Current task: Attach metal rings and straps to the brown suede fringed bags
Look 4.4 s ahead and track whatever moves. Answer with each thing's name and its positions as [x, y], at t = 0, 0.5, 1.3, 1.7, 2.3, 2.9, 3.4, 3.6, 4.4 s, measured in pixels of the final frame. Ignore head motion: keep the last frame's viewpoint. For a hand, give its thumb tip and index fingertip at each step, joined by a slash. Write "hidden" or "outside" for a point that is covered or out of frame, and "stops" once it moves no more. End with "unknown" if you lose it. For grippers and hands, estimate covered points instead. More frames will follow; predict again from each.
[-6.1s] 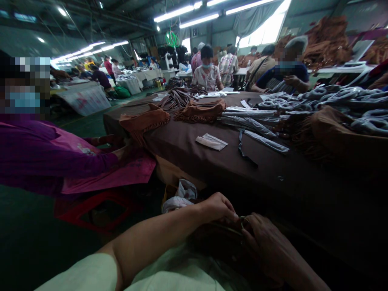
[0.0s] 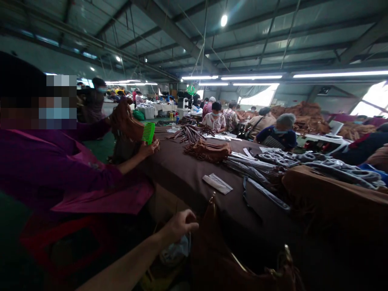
brown suede fringed bag: hidden [233, 265] [237, 270] [240, 275] [240, 276] [242, 282] [241, 284] [241, 284] [255, 290]
left hand: [201, 226]/[197, 220] [225, 220]/[220, 218] [232, 248]/[230, 236] [244, 238]/[242, 241] [250, 243]/[247, 249] [245, 239]/[244, 245] [243, 245]/[244, 251] [244, 240]/[243, 247] [250, 236]/[251, 238]

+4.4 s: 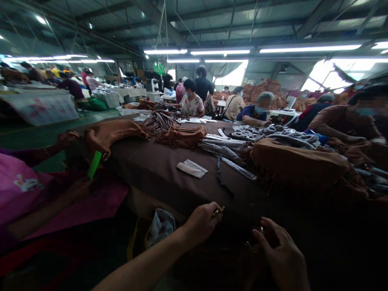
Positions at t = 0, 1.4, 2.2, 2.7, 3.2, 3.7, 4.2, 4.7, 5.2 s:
brown suede fringed bag: [226, 265] [231, 272] [256, 290] outside outside [247, 282] [235, 260] [233, 262] [213, 246]
left hand: [221, 216]/[222, 217] [248, 257]/[249, 252] [289, 252]/[282, 260] [287, 248]/[278, 258] [283, 263]/[274, 263] [273, 252]/[264, 252] [272, 228]/[267, 231] [267, 230]/[263, 238] [249, 230]/[249, 217]
right hand: [258, 230]/[261, 223] [276, 251]/[270, 244] [286, 243]/[277, 234] [292, 247]/[287, 246] [285, 247]/[285, 258] [277, 241]/[279, 250] [275, 221]/[275, 226] [269, 227]/[273, 223] [277, 205]/[282, 194]

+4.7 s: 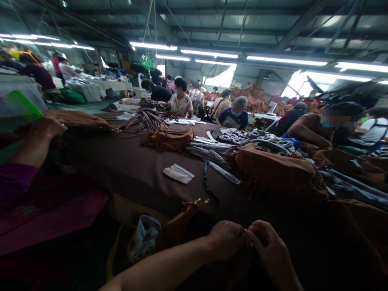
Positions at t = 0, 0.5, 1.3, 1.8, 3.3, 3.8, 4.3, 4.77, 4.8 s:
brown suede fringed bag: [215, 270] [196, 256] [192, 244] [193, 254] [191, 264] [191, 267] [190, 273] [188, 276] [188, 276]
left hand: [247, 235]/[243, 243] [231, 238]/[231, 223] [197, 214]/[197, 206] [197, 231]/[202, 214] [197, 232]/[204, 234] [200, 241]/[198, 227] [200, 247]/[196, 231] [200, 243]/[196, 230] [201, 242]/[195, 230]
right hand: [248, 233]/[252, 229] [256, 211]/[260, 199] [193, 209]/[195, 203] [198, 219]/[201, 209] [201, 225]/[197, 226] [200, 231]/[201, 219] [201, 233]/[198, 225] [198, 236]/[200, 224] [196, 238]/[199, 224]

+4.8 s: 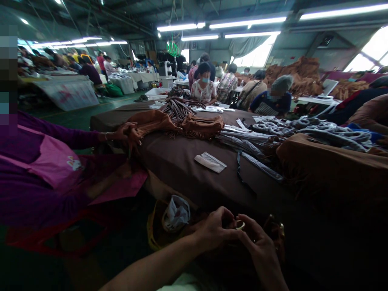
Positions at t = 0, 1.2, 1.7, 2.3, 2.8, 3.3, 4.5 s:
brown suede fringed bag: [230, 262] [230, 258] [230, 260] [229, 258] [230, 258] [231, 260] [231, 250]
left hand: [244, 234]/[234, 220] [240, 241]/[234, 222] [237, 242]/[232, 220] [238, 233]/[233, 224] [239, 235]/[235, 227] [240, 240]/[239, 223] [245, 245]/[241, 231]
right hand: [238, 229]/[238, 215] [239, 228]/[238, 215] [242, 229]/[238, 220] [242, 224]/[238, 219] [244, 233]/[238, 226] [241, 228]/[236, 224] [244, 234]/[247, 244]

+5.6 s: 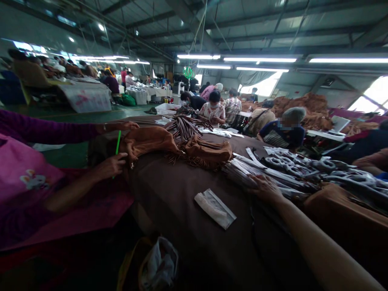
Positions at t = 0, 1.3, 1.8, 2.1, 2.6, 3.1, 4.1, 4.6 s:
plastic-wrapped bag strap: hidden [265, 214] [272, 213] [282, 220] hidden hidden hidden outside
bunch of plastic-wrapped straps: [261, 178] [254, 187] stops
right hand: [249, 188]/[249, 175] [220, 209]/[226, 209] [228, 213]/[233, 216] [234, 210]/[237, 214] [256, 290]/[258, 280] outside outside outside

